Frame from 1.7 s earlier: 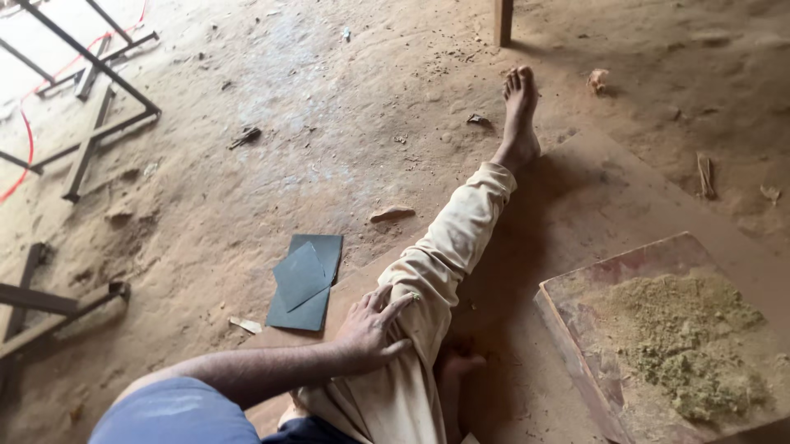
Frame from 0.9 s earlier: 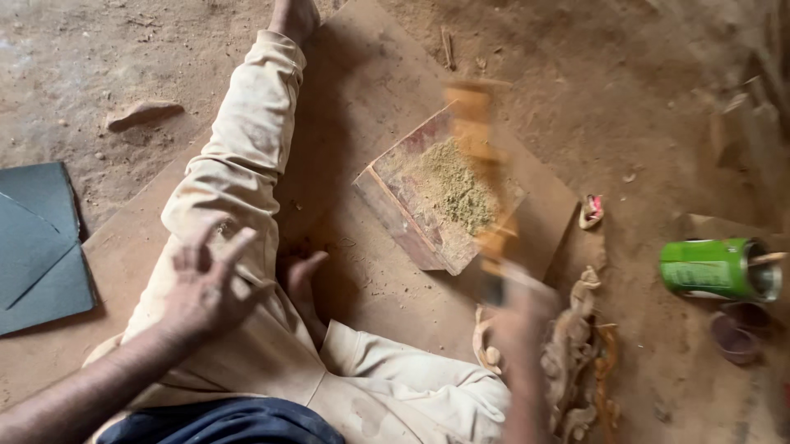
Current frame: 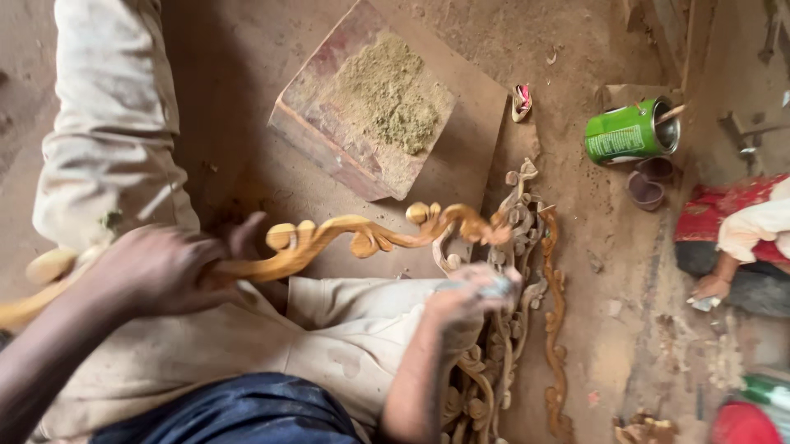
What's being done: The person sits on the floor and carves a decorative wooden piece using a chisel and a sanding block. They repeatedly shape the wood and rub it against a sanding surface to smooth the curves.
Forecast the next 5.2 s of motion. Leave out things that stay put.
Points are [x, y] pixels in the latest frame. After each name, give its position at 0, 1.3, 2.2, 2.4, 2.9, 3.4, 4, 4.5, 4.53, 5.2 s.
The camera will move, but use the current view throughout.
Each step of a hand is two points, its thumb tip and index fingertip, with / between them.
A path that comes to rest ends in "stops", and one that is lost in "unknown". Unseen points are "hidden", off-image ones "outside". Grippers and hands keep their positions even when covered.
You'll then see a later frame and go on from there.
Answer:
long carved wooden vine scroll: [185, 274] [187, 223] [154, 241] [145, 243] [140, 232] [135, 233] [141, 234] [122, 234] [130, 235] [121, 228]
small folded gray sandpaper: [491, 290] [332, 279] [414, 245] [428, 242] [404, 213] [398, 200] [392, 194] [357, 192] [358, 199] [416, 175]
left hand: [225, 298]/[209, 269] [319, 287]/[318, 275] [276, 232]/[287, 197] [252, 241]/[268, 209] [325, 204]/[321, 159] [324, 209]/[314, 154] [325, 212]/[308, 162] [326, 217]/[308, 170] [326, 216]/[309, 169] [320, 218]/[304, 170]
right hand: [491, 277]/[499, 268] [339, 279]/[358, 254] [408, 254]/[419, 232] [421, 253]/[433, 231] [397, 223]/[414, 199] [377, 199]/[386, 175] [377, 191]/[378, 176] [362, 216]/[371, 195] [361, 217]/[368, 197] [407, 204]/[418, 183]

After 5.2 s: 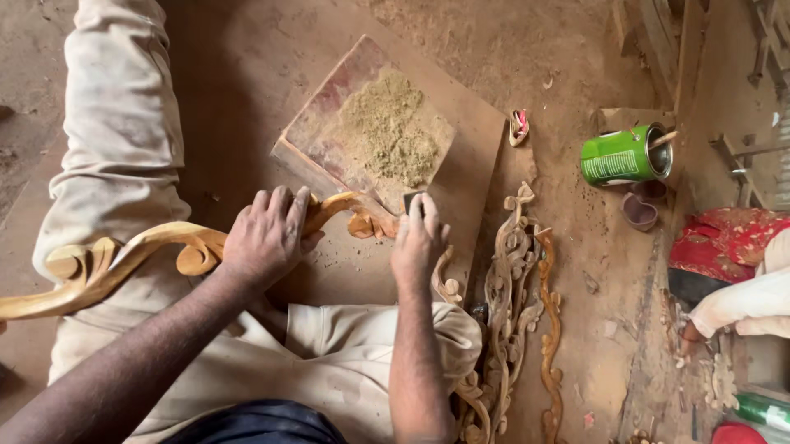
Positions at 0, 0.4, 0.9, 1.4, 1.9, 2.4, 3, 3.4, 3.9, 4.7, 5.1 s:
long carved wooden vine scroll: [117, 269] [126, 290] [118, 275] [110, 238] [115, 243] [111, 244] [108, 244] [106, 248] [109, 241] [116, 247] [112, 247]
small folded gray sandpaper: [413, 202] [411, 218] [439, 223] [368, 253] [389, 251] [400, 252] [397, 254] [409, 247] [414, 243] stops
left hand: [319, 248]/[303, 200] [319, 241]/[301, 197] [317, 241]/[302, 196] [292, 244]/[304, 192] [292, 249]/[298, 193] [288, 251]/[294, 197] [287, 251]/[292, 198] [292, 249]/[296, 200] [291, 249]/[296, 201] [300, 251]/[300, 204] [300, 250]/[300, 204]
right hand: [405, 230]/[416, 210] [402, 233]/[407, 210] [433, 230]/[440, 218] [366, 269]/[371, 243] [380, 262]/[385, 236] [388, 271]/[385, 247] [396, 267]/[394, 244] [411, 265]/[404, 247] [424, 255]/[410, 240] [430, 248]/[414, 233] [430, 254]/[412, 238]

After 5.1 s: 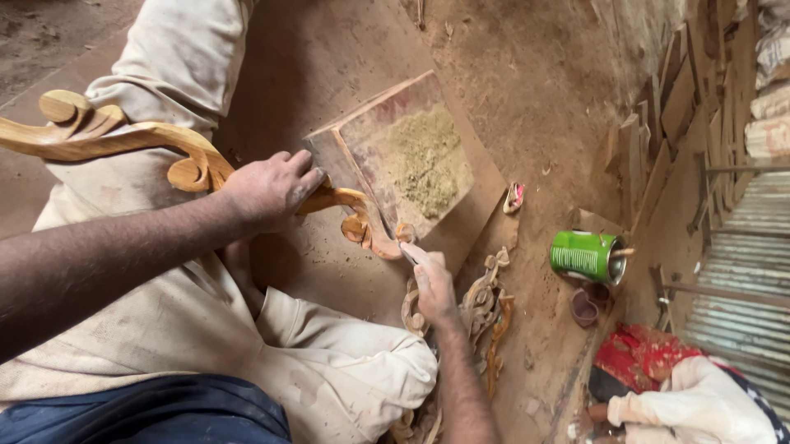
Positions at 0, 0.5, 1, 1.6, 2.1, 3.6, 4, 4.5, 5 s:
long carved wooden vine scroll: [121, 139] [129, 144] [131, 147] [133, 150] [131, 154] [127, 151] [129, 149] [131, 134] [133, 148]
small folded gray sandpaper: [410, 254] [417, 255] [401, 253] [430, 259] [411, 251] [414, 256] [422, 266] [413, 263] [420, 260]
right hand: [418, 268]/[406, 248] [422, 266]/[412, 259] [402, 264]/[404, 243] [427, 272]/[442, 268] [408, 261]/[408, 250] [404, 273]/[407, 246] [414, 281]/[416, 255] [412, 279]/[417, 262] [409, 271]/[410, 249]

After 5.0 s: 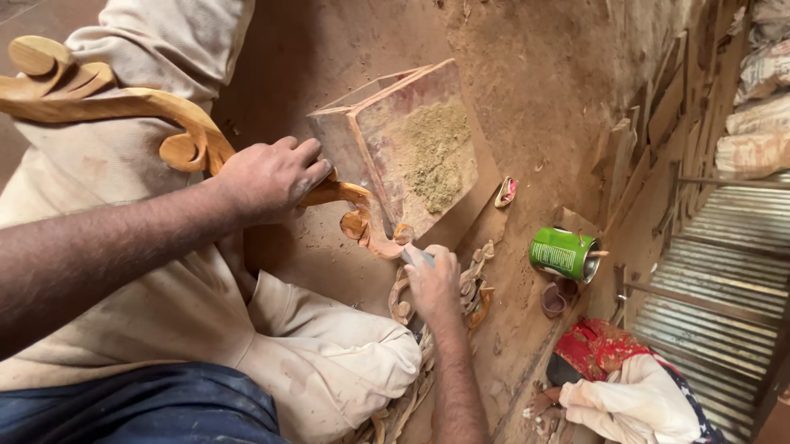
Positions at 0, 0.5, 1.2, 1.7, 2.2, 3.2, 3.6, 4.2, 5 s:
long carved wooden vine scroll: [109, 105] [106, 94] [107, 98] [119, 110] [101, 91] [101, 92] [110, 97] [95, 100] [128, 89]
small folded gray sandpaper: [416, 257] [367, 226] [375, 213] [363, 205] [336, 187] [355, 198] [369, 224] [365, 212] [382, 227]
left hand: [301, 192]/[318, 167] [301, 205]/[318, 168] [302, 208]/[317, 171] [305, 211]/[324, 158] [304, 204]/[317, 163] [297, 197]/[313, 164] [299, 198]/[317, 165] [293, 194]/[312, 163] [259, 207]/[303, 127]
right hand: [403, 266]/[407, 244] [355, 235]/[366, 212] [357, 217]/[373, 196] [345, 217]/[351, 193] [342, 210]/[351, 187] [347, 213]/[361, 188] [345, 220]/[354, 192] [339, 221]/[354, 200] [374, 235]/[386, 216]

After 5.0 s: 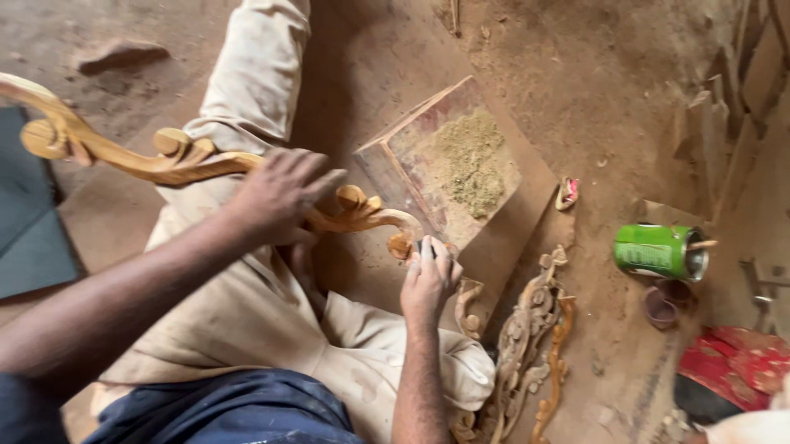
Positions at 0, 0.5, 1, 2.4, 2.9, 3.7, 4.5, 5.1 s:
long carved wooden vine scroll: [212, 166] [205, 169] [206, 174] [189, 222] [188, 222] [183, 228] [179, 217] [245, 215]
small folded gray sandpaper: [423, 248] [371, 226] [358, 239] [337, 237] [338, 246] [394, 224] [355, 181] [391, 182]
left hand: [312, 241]/[335, 170] [301, 223]/[290, 191] [298, 225]/[291, 198] [304, 233]/[288, 212] [301, 233]/[286, 212] [298, 231]/[280, 216] [375, 185]/[360, 176] [404, 200]/[389, 179]
right hand: [417, 256]/[425, 237] [369, 236]/[376, 213] [358, 246]/[367, 222] [347, 240]/[360, 219] [344, 254]/[353, 232] [374, 230]/[383, 213] [437, 178]/[477, 162] [424, 177]/[461, 155]

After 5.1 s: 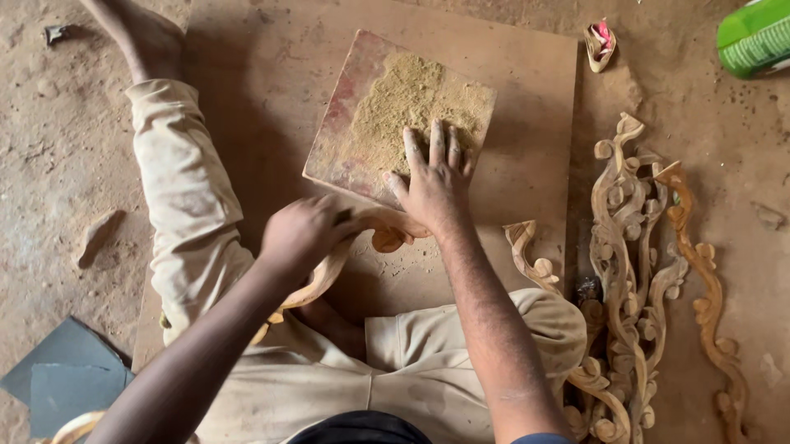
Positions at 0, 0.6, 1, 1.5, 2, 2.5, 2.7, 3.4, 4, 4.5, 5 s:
long carved wooden vine scroll: [241, 333] [223, 325] [237, 319] [237, 319] [237, 323] [244, 316] [233, 317] [236, 310] [232, 317] [237, 308] [244, 303]
small folded gray sandpaper: [342, 217] [297, 232] [364, 194] [371, 201] [350, 207] [388, 197] [369, 202] [336, 210] [360, 199] [368, 188] [357, 204]
left hand: [365, 225]/[340, 214] [321, 237]/[302, 235] [378, 218]/[356, 196] [381, 218]/[365, 206] [368, 221]/[350, 208] [390, 222]/[380, 199] [388, 225]/[381, 197] [361, 218]/[338, 207] [374, 214]/[358, 201] [375, 205]/[373, 185] [369, 219]/[347, 210]
right hand: [388, 175]/[410, 125] [387, 172]/[408, 122] [389, 173]/[409, 122] [387, 171]/[411, 118] [386, 171]/[410, 120] [390, 169]/[412, 114] [390, 168]/[414, 113] [386, 166]/[415, 110] [385, 166]/[413, 110] [385, 162]/[413, 106] [382, 160]/[412, 106]

